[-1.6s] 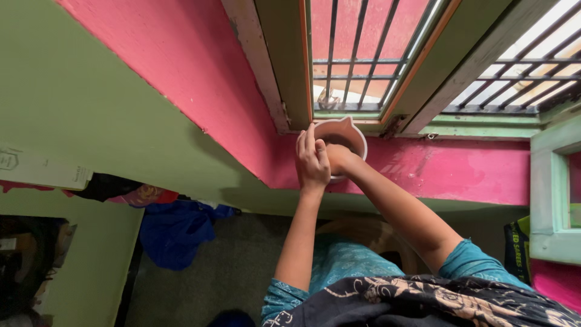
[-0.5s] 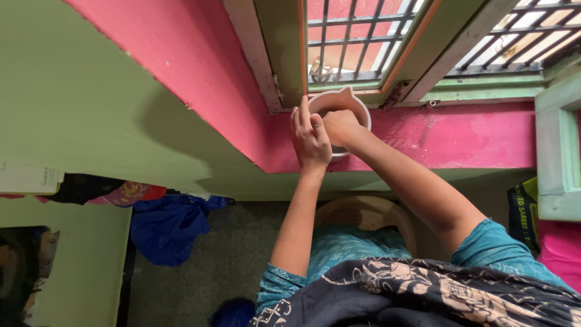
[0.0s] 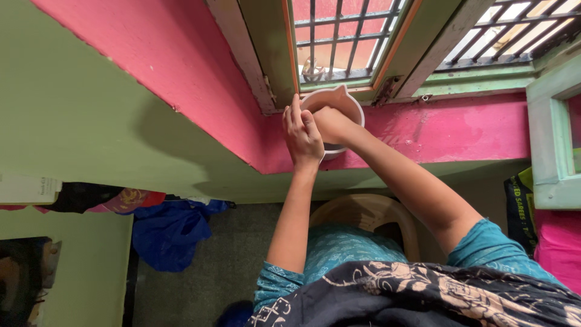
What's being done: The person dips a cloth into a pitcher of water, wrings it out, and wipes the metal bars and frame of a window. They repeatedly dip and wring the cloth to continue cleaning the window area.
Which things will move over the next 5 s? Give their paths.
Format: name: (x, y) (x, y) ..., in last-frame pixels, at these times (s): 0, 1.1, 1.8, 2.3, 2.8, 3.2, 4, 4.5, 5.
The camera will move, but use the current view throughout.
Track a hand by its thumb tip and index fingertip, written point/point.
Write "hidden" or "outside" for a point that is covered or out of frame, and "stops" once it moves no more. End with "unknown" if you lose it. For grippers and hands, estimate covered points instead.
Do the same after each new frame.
black cloth with green and teal patches: hidden hidden (327, 111) (328, 111) (330, 110) (338, 142) (330, 104) (331, 108) (333, 111)
right hand: (305, 128)/(310, 129) (311, 143)/(310, 141) (319, 94)/(322, 88) (308, 145)/(306, 146) (314, 81)/(311, 72) (306, 135)/(302, 134) (313, 73)/(318, 70) (306, 142)/(310, 145) (315, 76)/(330, 78)

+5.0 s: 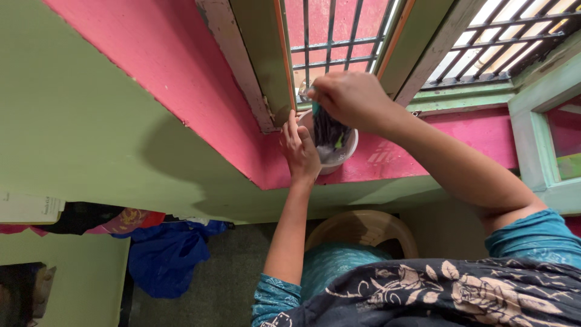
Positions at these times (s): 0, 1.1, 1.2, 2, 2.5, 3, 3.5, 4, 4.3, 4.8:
black cloth with green and teal patches: (330, 127) (333, 123) (331, 118) (331, 145) (330, 141) (332, 160) (332, 120) (328, 119) (326, 128) (325, 126)
left hand: (301, 129)/(293, 111) (302, 126)/(294, 108) (302, 126)/(294, 108) (304, 126)/(296, 110) (306, 126)/(297, 111) (304, 129)/(296, 112) (335, 142)/(317, 120) (322, 117)/(319, 114) (321, 124)/(314, 119) (311, 133)/(302, 123)
right hand: (312, 95)/(326, 97) (314, 88)/(321, 88) (317, 82)/(323, 83) (317, 126)/(322, 126) (319, 120)/(317, 117) (308, 147)/(313, 148) (331, 84)/(333, 93) (340, 110)/(339, 106) (327, 113)/(321, 117) (314, 154)/(317, 150)

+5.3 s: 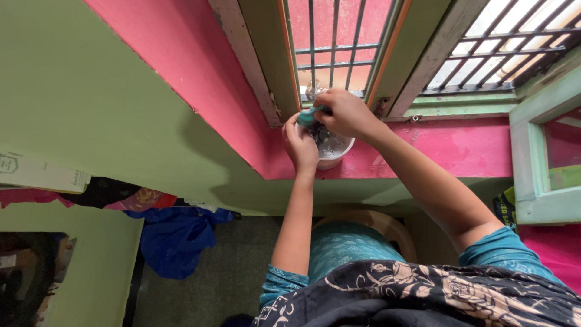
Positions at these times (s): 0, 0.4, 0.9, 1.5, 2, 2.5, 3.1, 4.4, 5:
black cloth with green and teal patches: (315, 124) (317, 122) (318, 128) hidden hidden hidden hidden hidden (322, 143)
left hand: (303, 128)/(298, 116) (302, 115)/(313, 109) (302, 118)/(311, 113) (300, 115)/(306, 117) (295, 117)/(304, 120) (301, 115)/(307, 116) (304, 115)/(309, 115) (298, 115)/(308, 119) (291, 118)/(304, 118)
right hand: (317, 117)/(316, 109) (315, 112)/(316, 104) (315, 132)/(306, 118) (301, 136)/(308, 135) (303, 145)/(312, 142) (300, 147)/(304, 146) (302, 151)/(297, 143) (303, 148)/(308, 148) (314, 131)/(317, 128)

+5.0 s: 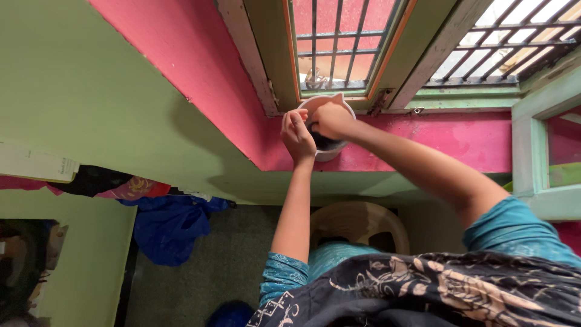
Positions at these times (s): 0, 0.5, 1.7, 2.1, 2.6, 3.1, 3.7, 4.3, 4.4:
black cloth with green and teal patches: (321, 139) (322, 142) hidden (327, 128) (326, 138) (330, 137) (319, 102) (311, 115) (311, 117)
left hand: (292, 112)/(304, 113) (291, 115)/(302, 115) (295, 114)/(304, 115) (291, 112)/(301, 113) (293, 112)/(301, 112) (304, 124)/(305, 101) (310, 114)/(298, 102) (309, 117)/(308, 105) (309, 118)/(309, 112)
right hand: (314, 126)/(317, 124) (317, 140)/(324, 127) (313, 153)/(311, 147) (315, 110)/(312, 96) (310, 132)/(314, 132) (313, 120)/(311, 119) (330, 93)/(332, 88) (307, 120)/(303, 113) (306, 122)/(302, 117)

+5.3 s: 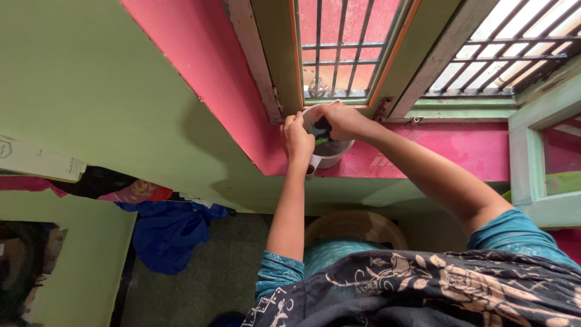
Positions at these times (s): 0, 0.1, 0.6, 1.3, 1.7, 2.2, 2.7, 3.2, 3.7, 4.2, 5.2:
black cloth with green and teal patches: (320, 130) (324, 120) (322, 130) (319, 141) (322, 135) (326, 124) (326, 123) (325, 121) (327, 125) (332, 123) (328, 125)
left hand: (304, 132)/(300, 111) (302, 132)/(300, 111) (303, 134)/(297, 114) (300, 135)/(299, 116) (301, 132)/(300, 117) (315, 131)/(308, 113) (315, 127)/(312, 125) (314, 134)/(304, 108) (308, 130)/(307, 115) (322, 133)/(315, 119) (311, 125)/(310, 124)
right hand: (332, 130)/(318, 118) (332, 125)/(321, 112) (314, 158)/(315, 157) (321, 147)/(319, 140) (315, 158)/(317, 157) (324, 106)/(319, 108) (321, 118)/(311, 112) (319, 127)/(312, 116) (317, 122)/(317, 118) (319, 124)/(323, 116) (319, 126)/(314, 120)

